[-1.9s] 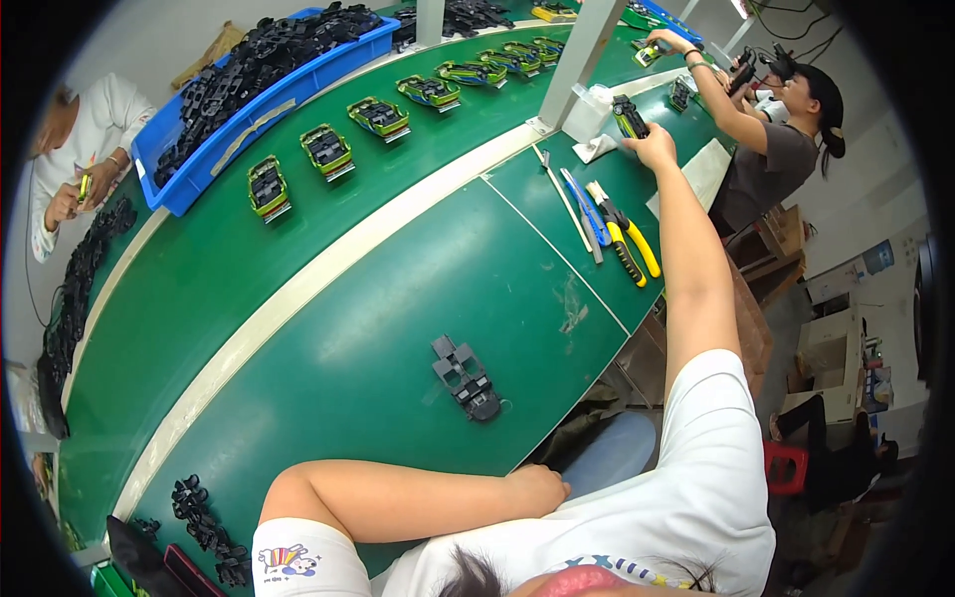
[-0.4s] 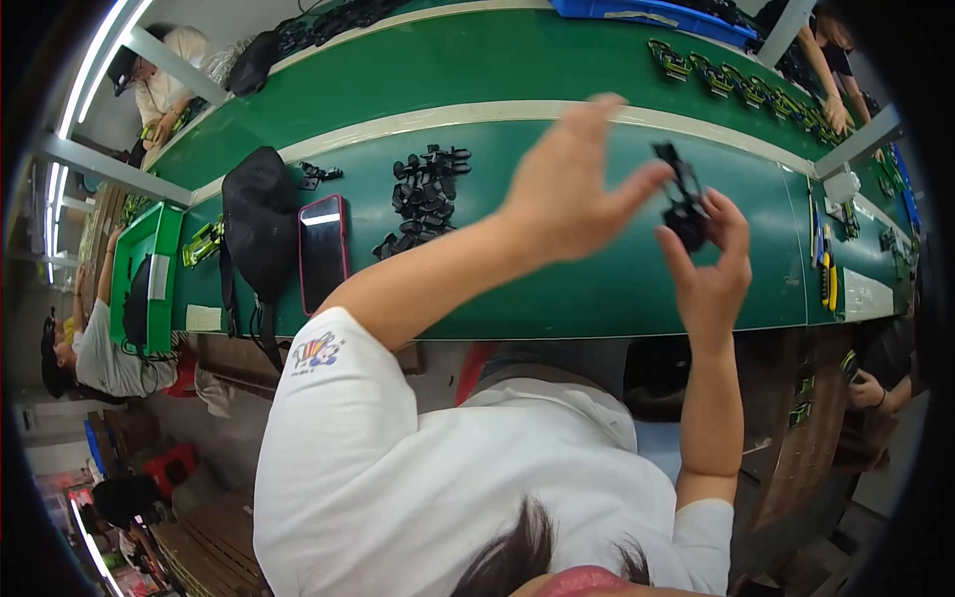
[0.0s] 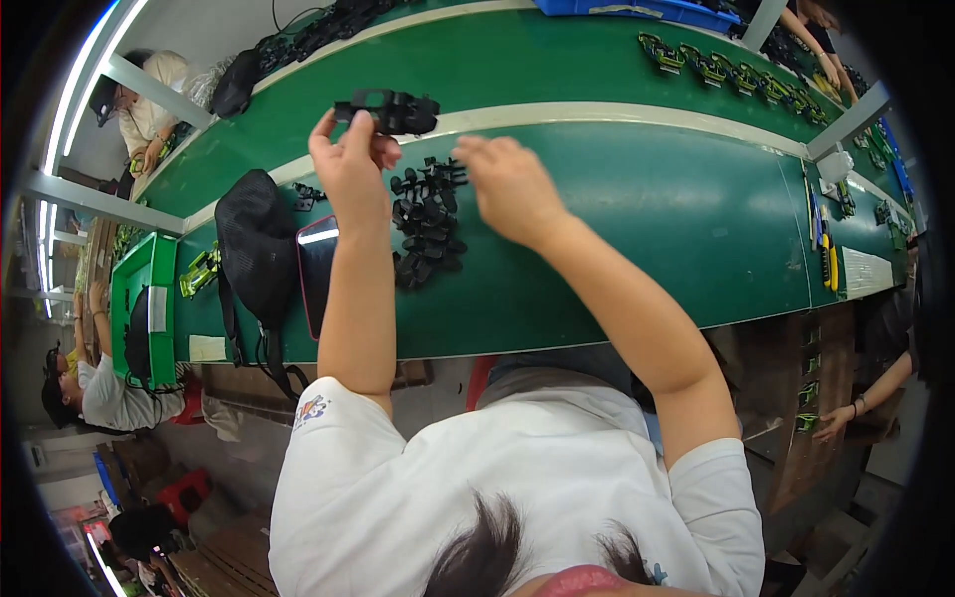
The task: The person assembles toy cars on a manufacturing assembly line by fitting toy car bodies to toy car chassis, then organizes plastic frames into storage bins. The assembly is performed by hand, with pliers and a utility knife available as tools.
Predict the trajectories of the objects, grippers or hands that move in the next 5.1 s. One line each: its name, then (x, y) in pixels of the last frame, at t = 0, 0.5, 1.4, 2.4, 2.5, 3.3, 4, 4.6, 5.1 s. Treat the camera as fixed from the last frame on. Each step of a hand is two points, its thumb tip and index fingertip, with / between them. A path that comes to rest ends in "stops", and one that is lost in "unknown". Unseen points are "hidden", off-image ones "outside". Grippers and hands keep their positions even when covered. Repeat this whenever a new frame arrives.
black plastic car frame: (388, 113) (500, 164) (522, 244) (594, 250) (594, 250) (596, 261) (578, 246) (457, 64) (383, 42)
small black plastic part: hidden (596, 207) (629, 223) (592, 245) (592, 245) (597, 255) (594, 240) hidden hidden
left hand: (371, 112)/(350, 106) (479, 150)/(478, 127) (547, 201)/(559, 204) (585, 265)/(584, 227) (585, 265)/(585, 227) (590, 274)/(591, 238) (568, 232)/(577, 223) (441, 61)/(446, 64) (378, 41)/(379, 42)
right hand: (477, 174)/(467, 153) (580, 221)/(588, 197) (635, 228)/(634, 222) (620, 248)/(638, 232) (623, 245)/(645, 226) (622, 244)/(629, 237) (655, 240)/(661, 220) (698, 244)/(702, 237) (699, 254)/(701, 255)

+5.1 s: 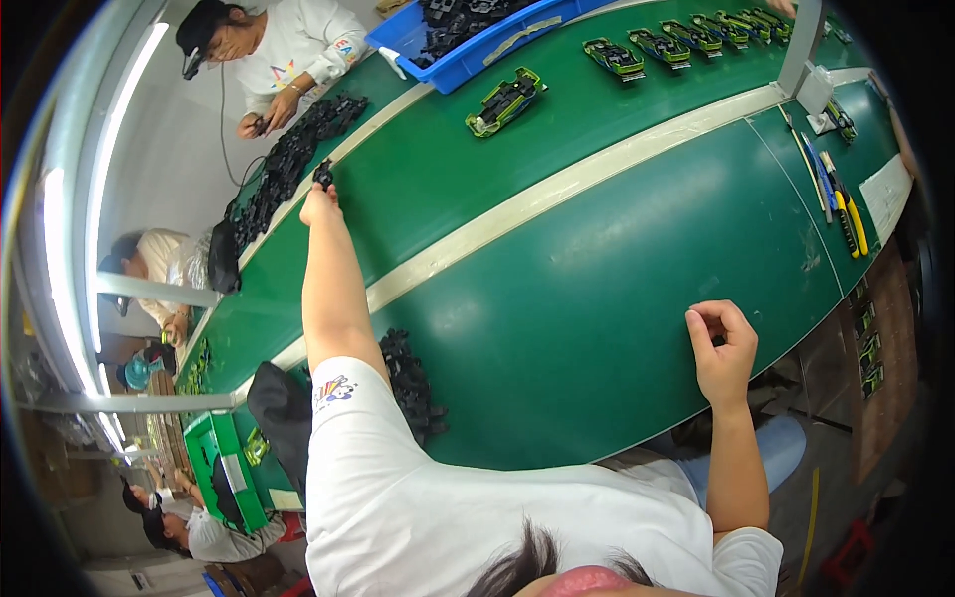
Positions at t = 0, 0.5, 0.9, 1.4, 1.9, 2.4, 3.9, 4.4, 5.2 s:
bunch of black plastic frames: hidden hidden hidden hidden hidden hidden (705, 366) (718, 368) (748, 372)
left hand: (315, 183)/(316, 183) (309, 157)/(301, 168) (472, 71)/(480, 56) (722, 371)/(722, 366) (674, 361)/(658, 336) (673, 386)/(662, 354) (690, 392)/(684, 354) (697, 388)/(694, 351) (722, 392)/(725, 344)
right hand: (692, 312)/(695, 313) (689, 308)/(693, 311) (796, 372)/(785, 370) (690, 381)/(688, 385) (712, 388)/(707, 391) (747, 365)/(753, 374) (697, 368)/(717, 359) (704, 373)/(727, 357) (734, 372)/(757, 359)

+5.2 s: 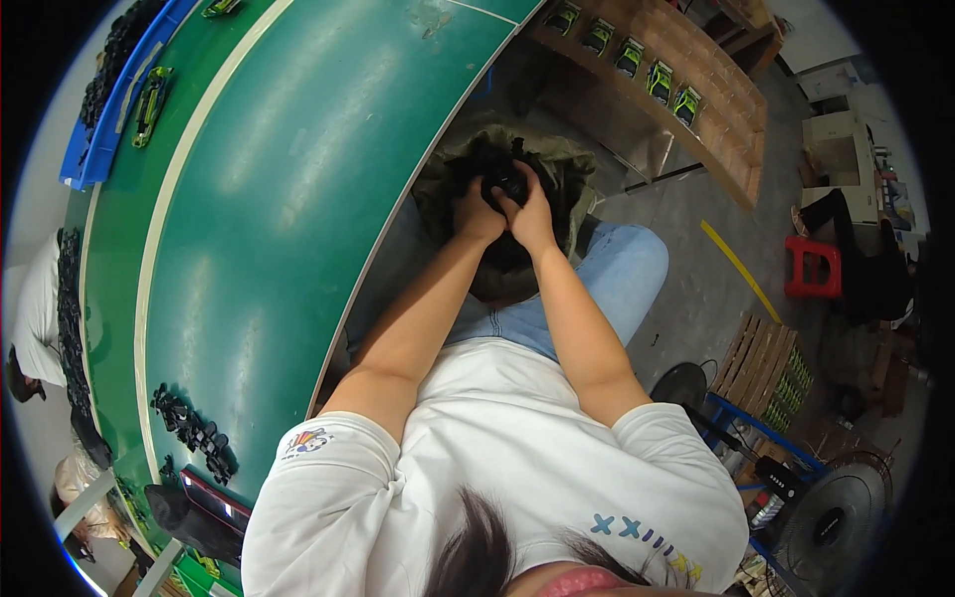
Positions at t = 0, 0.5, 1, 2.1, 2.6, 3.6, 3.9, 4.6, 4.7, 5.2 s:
bunch of black plastic frames: (503, 179) (527, 147) (624, 85) (251, 91) (248, 116) (270, 118) stops
black plastic car frame: hidden hidden hidden (233, 23) (233, 23) (314, 3) (271, 48) hidden hidden hidden
left hand: (503, 218)/(475, 174) (530, 185)/(500, 144) (621, 116)/(586, 79) (242, 130)/(191, 95) (197, 215)/(171, 192) outside (192, 55)/(198, 66) (482, 57)/(511, 47) (580, 166)/(586, 158) (421, 127)/(423, 140)
right hand: (492, 191)/(514, 163) (514, 164)/(540, 132) (614, 98)/(647, 67) (244, 81)/(272, 28) (262, 43)/(288, 8) (518, 139)/(514, 135) (563, 175)/(559, 175) (502, 206)/(502, 208) (494, 209)/(495, 209) (532, 162)/(530, 154)

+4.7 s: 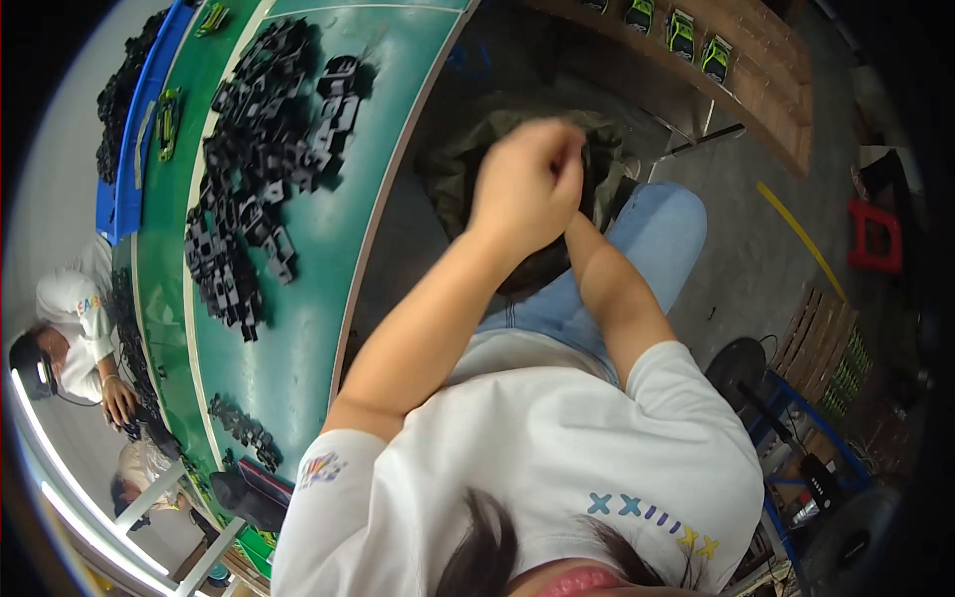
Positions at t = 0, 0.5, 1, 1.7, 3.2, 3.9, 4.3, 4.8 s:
bunch of black plastic frames: hidden hidden hidden (495, 155) (514, 174) outside (162, 194) (198, 202)
left hand: (566, 154)/(575, 142) (430, 113)/(437, 123) (491, 135)/(443, 124) (508, 172)/(466, 141) (511, 208)/(482, 158) (394, 86)/(314, 5) (201, 238)/(139, 211) (224, 261)/(154, 226)
right hand: (524, 183)/(526, 182) (555, 130)/(553, 121) (514, 116)/(530, 100) (494, 142)/(507, 116) (519, 158)/(534, 144) outside (152, 195)/(162, 146) (144, 138)/(188, 119)

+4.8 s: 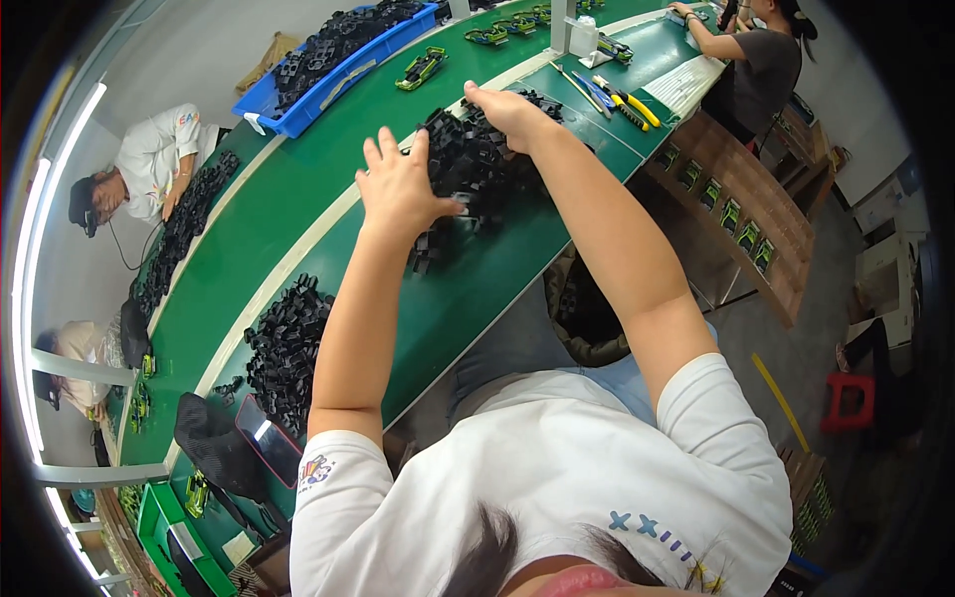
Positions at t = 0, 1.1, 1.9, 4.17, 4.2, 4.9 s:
bunch of black plastic frames: (455, 152) (428, 164) hidden hidden hidden hidden
left hand: (449, 200)/(420, 133) (505, 150)/(488, 137) (493, 228)/(515, 210) (572, 308)/(560, 316) (568, 306)/(556, 314) (562, 323)/(541, 320)
right hand: (465, 82)/(467, 102) (453, 84)/(452, 101) (643, 264)/(633, 268) (601, 332)/(596, 336) (603, 338)/(598, 342) (620, 321)/(594, 331)

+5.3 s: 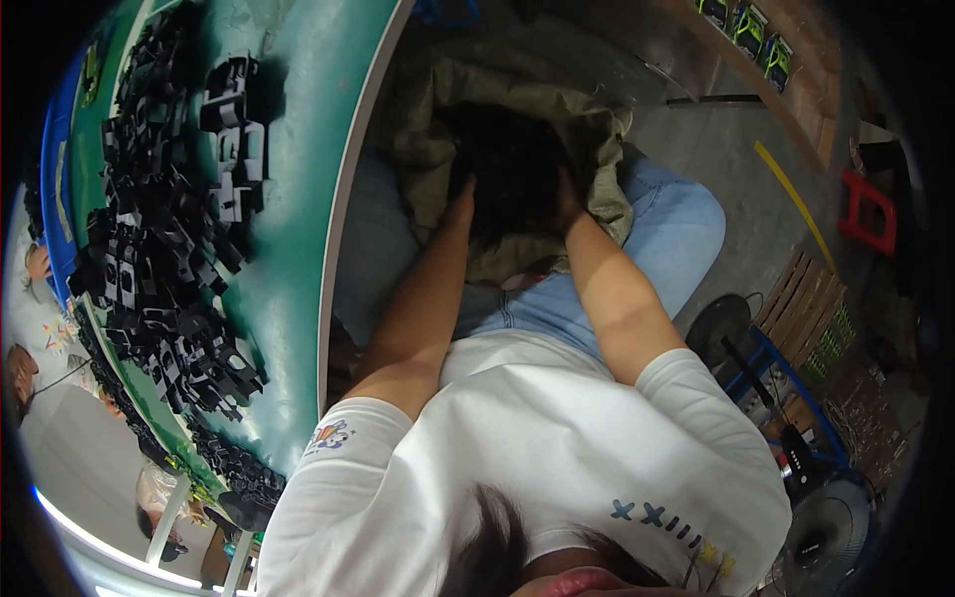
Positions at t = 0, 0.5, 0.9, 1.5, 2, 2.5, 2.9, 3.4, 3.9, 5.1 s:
bunch of black plastic frames: (516, 191) (515, 185) (508, 173) (506, 160) (522, 158) (512, 172) (516, 147) (556, 153) hidden (33, 257)
left hand: (469, 173)/(452, 180) (479, 161)/(458, 170) (505, 174)/(455, 152) (513, 186)/(468, 136) (534, 200)/(482, 126) (521, 198)/(479, 141) (527, 191)/(484, 127) (558, 196)/(519, 107) unknown
right hand: (558, 162)/(526, 168) (556, 151)/(521, 159) (549, 145)/(516, 150) (541, 141)/(508, 146) (568, 140)/(528, 135) (543, 147)/(521, 149) (554, 127)/(531, 124) (606, 124)/(576, 112) unknown

